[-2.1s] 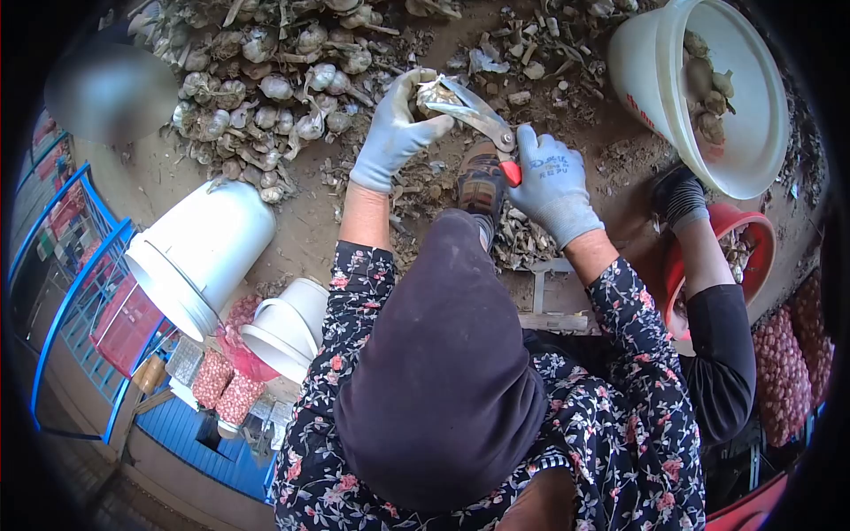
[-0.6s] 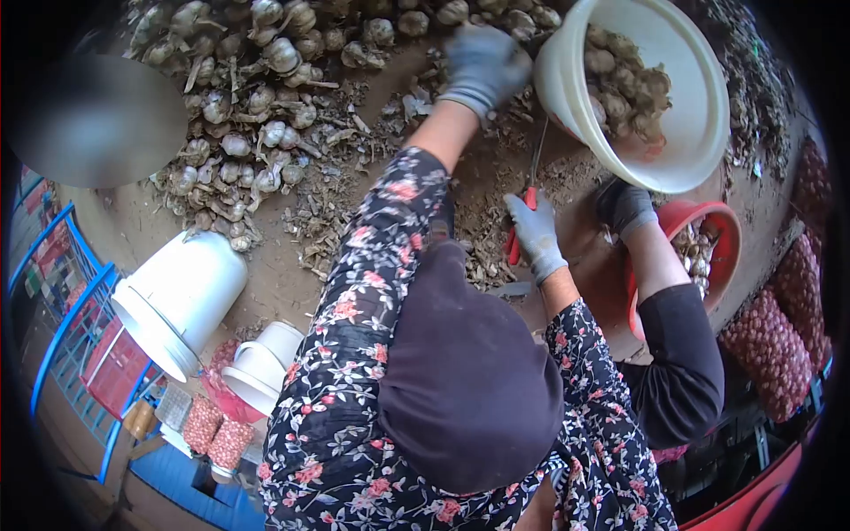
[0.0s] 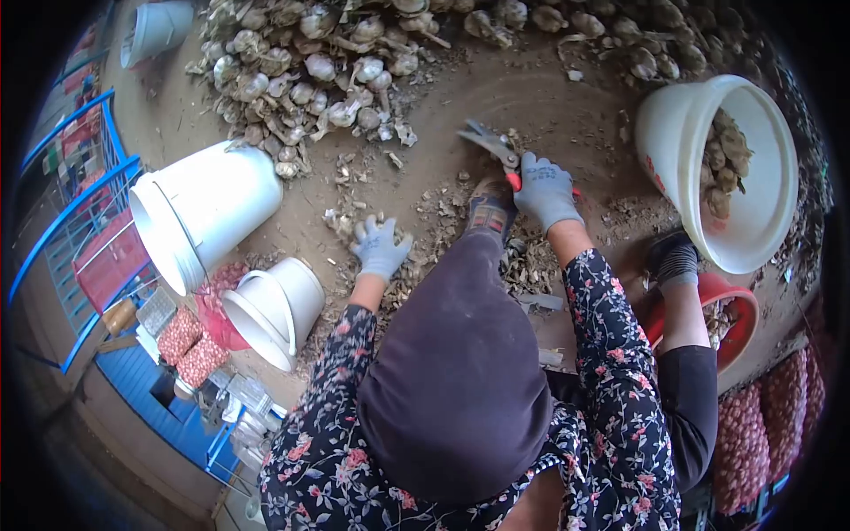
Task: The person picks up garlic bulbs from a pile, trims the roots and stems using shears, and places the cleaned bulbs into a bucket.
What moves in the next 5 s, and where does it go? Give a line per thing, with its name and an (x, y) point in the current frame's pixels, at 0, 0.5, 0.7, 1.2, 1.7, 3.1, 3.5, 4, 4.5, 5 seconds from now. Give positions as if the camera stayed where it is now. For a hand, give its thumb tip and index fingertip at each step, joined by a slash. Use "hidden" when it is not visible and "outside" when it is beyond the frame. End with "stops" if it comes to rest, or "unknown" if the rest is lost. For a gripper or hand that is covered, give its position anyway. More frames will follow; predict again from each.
red-handled metal shears: (509, 158) (515, 167) (511, 170) (500, 173) (503, 206) (503, 184) (512, 169) (520, 214) (523, 192) (568, 206)
dirty garlic bulb: hidden (419, 114) (426, 113) (451, 124) (437, 121) hidden hidden hidden hidden hidden
long-stemmed garlic bulb: (368, 69) (368, 69) (368, 69) (368, 69) (368, 69) (401, 95) (447, 114) (435, 107) (491, 117) hidden
purplish garlic bulb: (380, 81) (380, 81) (380, 81) (380, 81) (380, 81) (398, 139) (420, 144) (447, 151) (491, 162) (454, 128)
left hand: (403, 229)/(391, 214) (426, 122)/(410, 100) (449, 126)/(430, 102) (465, 144)/(447, 106) (433, 134)/(441, 102) (413, 111)/(413, 83) (468, 146)/(453, 86) (433, 127)/(441, 97) (500, 133)/(491, 99) (467, 59)/(467, 64)
right hand: (517, 176)/(533, 165) (512, 188)/(529, 176) (510, 196)/(525, 177) (499, 203)/(516, 179) (487, 234)/(491, 226) (495, 211)/(513, 187) (503, 204)/(533, 169) (497, 238)/(519, 227) (500, 212)/(521, 207) (540, 222)/(548, 233)

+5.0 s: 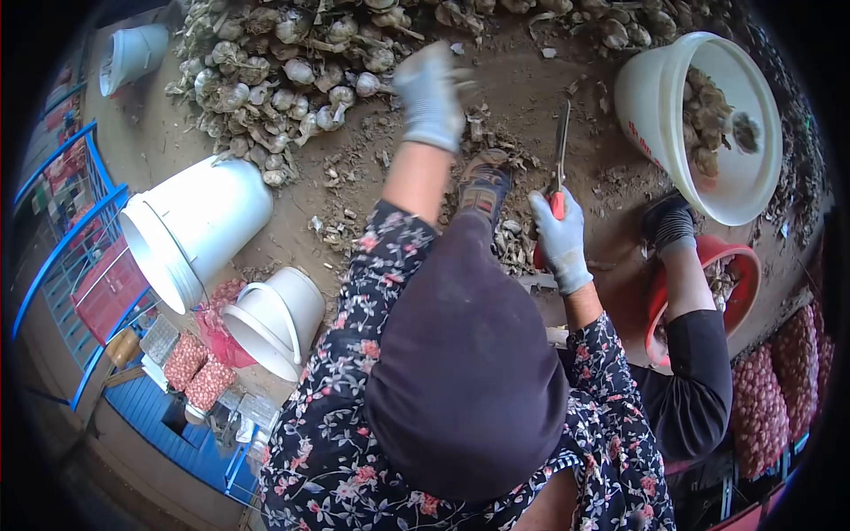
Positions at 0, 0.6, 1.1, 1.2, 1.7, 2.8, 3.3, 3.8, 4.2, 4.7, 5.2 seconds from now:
red-handled metal shears: (558, 179) (463, 164) (460, 138) (465, 126) (505, 166) (499, 170) (516, 171) (506, 177) (519, 170) (497, 151) (533, 156)
purplish garlic bulb: (433, 113) (392, 89) (406, 81) (409, 82) hidden hidden hidden hidden hidden hidden hidden
garlic bulb: hidden hidden hidden hidden (416, 102) (459, 120) (460, 138) hidden hidden hidden hidden
white garlic bulb: hidden hidden hidden hidden hidden hidden hidden hidden (337, 102) (432, 110) (431, 105)
left hand: (441, 45)/(441, 50) (373, 87)/(387, 84) (384, 82)/(401, 76) (392, 82)/(410, 78) (426, 118)/(405, 90) (468, 142)/(456, 107) (474, 162)/(474, 129) (347, 90)/(322, 80) (347, 111)/(315, 90) (445, 135)/(433, 93) (446, 123)/(439, 89)
right hand: (532, 198)/(541, 209) (454, 193)/(460, 204) (446, 159)/(454, 174) (448, 151)/(458, 167) (490, 188)/(496, 202) (493, 201)/(515, 177) (516, 202)/(530, 192) (496, 203)/(515, 195) (507, 198)/(526, 189) (491, 188)/(516, 148) (522, 180)/(538, 174)

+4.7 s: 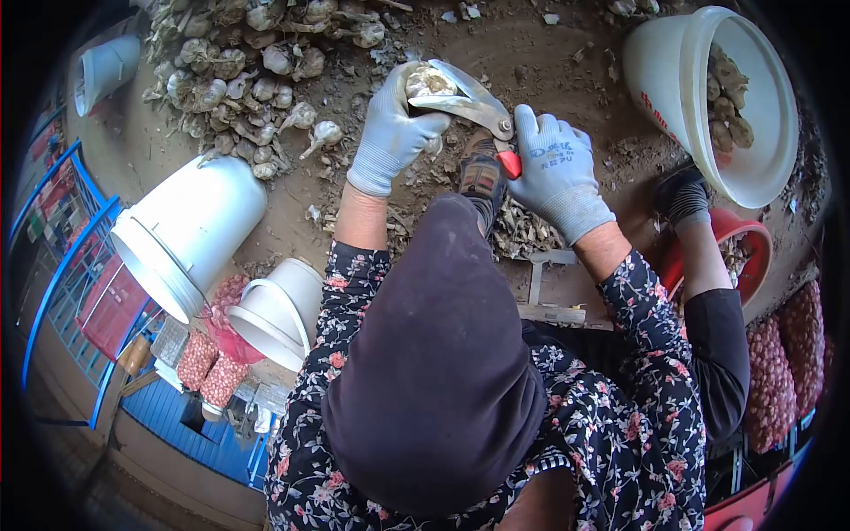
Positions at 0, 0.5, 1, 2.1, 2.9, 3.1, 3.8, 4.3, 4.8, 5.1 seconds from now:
red-handled metal shears: (503, 127) (542, 131) (530, 160) (511, 158) (518, 155) (552, 158) (505, 144) (526, 165) (489, 150) (501, 145)
white garlic bulb: (429, 86) (427, 80) (481, 82) hidden hidden hidden hidden hidden hidden hidden
small garlic bulb: (432, 143) (421, 135) (478, 141) hidden hidden hidden hidden hidden hidden hidden
white garlic bulb: (325, 133) (325, 133) (325, 133) (361, 100) (454, 102) (454, 93) (444, 103) hidden hidden hidden
large garlic bulb: hidden hidden hidden hidden hidden hidden hidden hidden (388, 93) (436, 92)
left hand: (446, 113)/(428, 67) (446, 99)/(434, 63) (488, 98)/(480, 58) (378, 112)/(367, 86) (475, 139)/(470, 101) (473, 119)/(462, 80) (441, 104)/(452, 78) (312, 113)/(292, 110) (410, 114)/(384, 71) (461, 122)/(423, 70)
right hand: (499, 168)/(525, 123) (532, 157)/(548, 149) (509, 192)/(513, 191) (506, 183)/(520, 175) (518, 185)/(532, 163) (538, 184)/(555, 176) (481, 180)/(483, 178) (510, 195)/(521, 206) (488, 184)/(506, 151) (497, 182)/(522, 145)

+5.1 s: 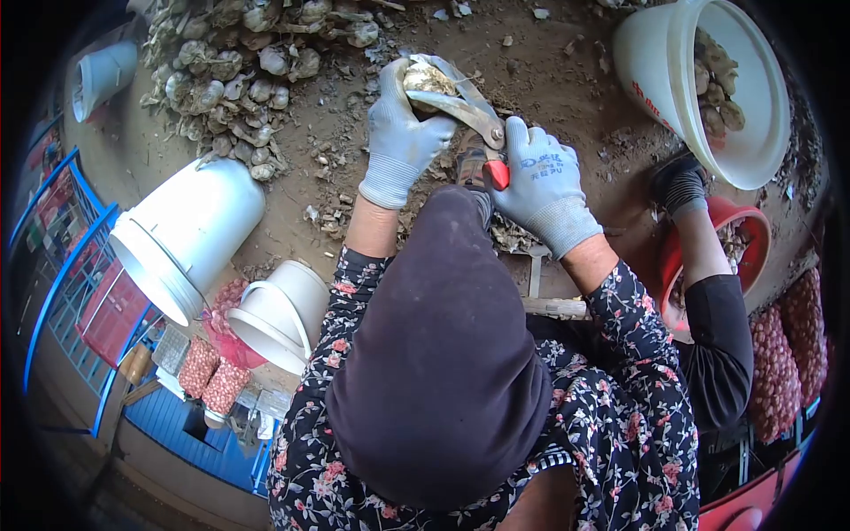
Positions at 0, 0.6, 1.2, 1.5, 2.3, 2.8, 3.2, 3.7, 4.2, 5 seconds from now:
red-handled metal shears: (494, 135) (533, 138) (568, 161) (559, 187) (584, 171) (546, 182) (549, 179) (596, 162) (575, 154) (525, 98)
large garlic bulb: (428, 85) (453, 90) (458, 81) (489, 81) (503, 90) (479, 80) (491, 70) (585, 67) hidden hidden
white garlic bulb: (415, 140) (442, 145) (447, 124) (474, 124) (469, 130) (453, 127) (469, 117) (527, 118) (699, 114) (699, 114)
garlic bulb: hidden hidden hidden hidden hidden hidden hidden hidden outside (443, 27)
left hand: (453, 113)/(415, 64) (465, 122)/(464, 67) (474, 104)/(477, 62) (505, 101)/(510, 58) (526, 117)/(521, 86) (452, 93)/(496, 54) (457, 75)/(499, 71) (591, 85)/(589, 56) outside (462, 44)/(451, 13)
right hand: (491, 172)/(514, 135) (535, 172)/(554, 138) (546, 198)/(564, 194) (530, 225)/(540, 220) (567, 200)/(588, 193) (520, 221)/(523, 214) (528, 207)/(548, 186) (568, 182)/(570, 195) (553, 176)/(556, 184) (521, 125)/(538, 110)

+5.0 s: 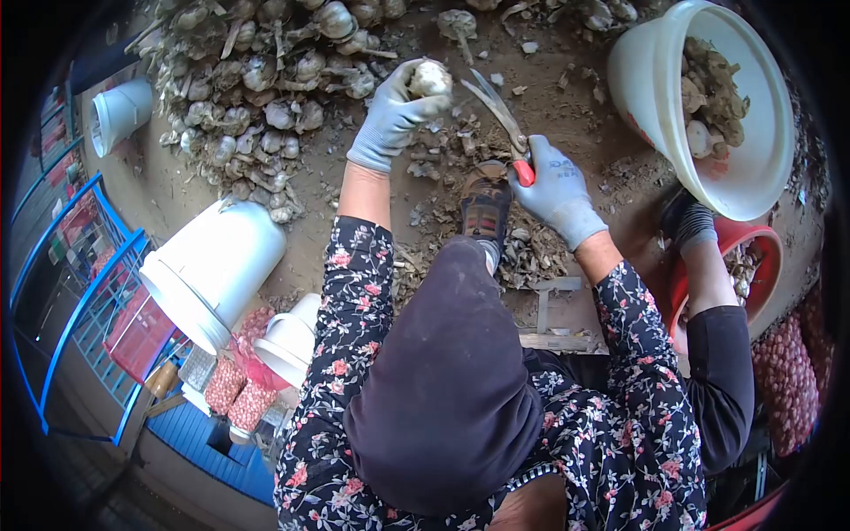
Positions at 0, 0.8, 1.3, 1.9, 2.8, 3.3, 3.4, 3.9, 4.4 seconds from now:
red-handled metal shears: (518, 143) (515, 169) (521, 163) (535, 145) (521, 150) (539, 163) (529, 161) (529, 186) (544, 182)
garlic bulb: (429, 81) (412, 85) (446, 102) (436, 78) hidden hidden hidden (454, 137) (508, 127)
garlic bulb: (457, 24) (457, 24) (457, 24) (460, 42) (464, 89) (465, 101) (471, 104) (449, 98) (513, 76)
left hand: (448, 99)/(437, 64) (428, 98)/(411, 65) (462, 121)/(453, 81) (468, 56)/(455, 36) (475, 114)/(456, 60) (483, 126)/(469, 83) (484, 132)/(472, 83) (444, 90)/(458, 85) (484, 58)/(508, 65)
right hand: (514, 172)/(532, 153) (501, 202)/(516, 174) (508, 192)/(519, 199) (522, 174)/(541, 168) (515, 188)/(538, 157) (532, 187)/(549, 172) (527, 185)/(545, 166) (512, 211)/(538, 198) (525, 204)/(541, 207)

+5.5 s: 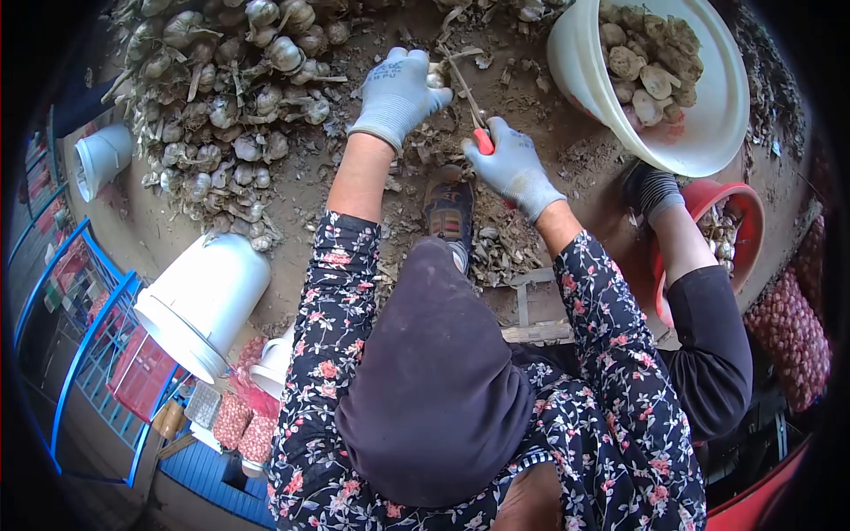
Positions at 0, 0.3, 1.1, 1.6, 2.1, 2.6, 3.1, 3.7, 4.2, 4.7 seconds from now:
red-handled metal shears: (478, 118) (492, 157) (512, 165) (526, 139) (505, 130) (506, 126) (507, 134) (498, 158) (539, 148) (502, 136)
garlic bulb: (433, 76) (420, 79) (533, 80) hidden hidden hidden hidden hidden hidden hidden
large garlic bulb: hidden hidden hidden (459, 8) (455, 66) (418, 96) (405, 100) (440, 91) hidden hidden
left hand: (443, 92)/(418, 67) (431, 91)/(432, 67) (544, 115)/(530, 53) (479, 18)/(460, 5) (459, 98)/(448, 46) (445, 117)/(424, 73) (424, 116)/(406, 79) (416, 66)/(449, 75) (527, 22)/(534, 1) (446, 95)/(421, 60)
right hand: (467, 146)/(490, 141) (476, 184)/(497, 178) (499, 175)/(515, 175) (509, 162)/(527, 165) (502, 159)/(525, 135) (499, 159)/(517, 145) (494, 162)/(516, 161) (479, 192)/(489, 199) (515, 169)/(518, 177) (491, 167)/(506, 161)

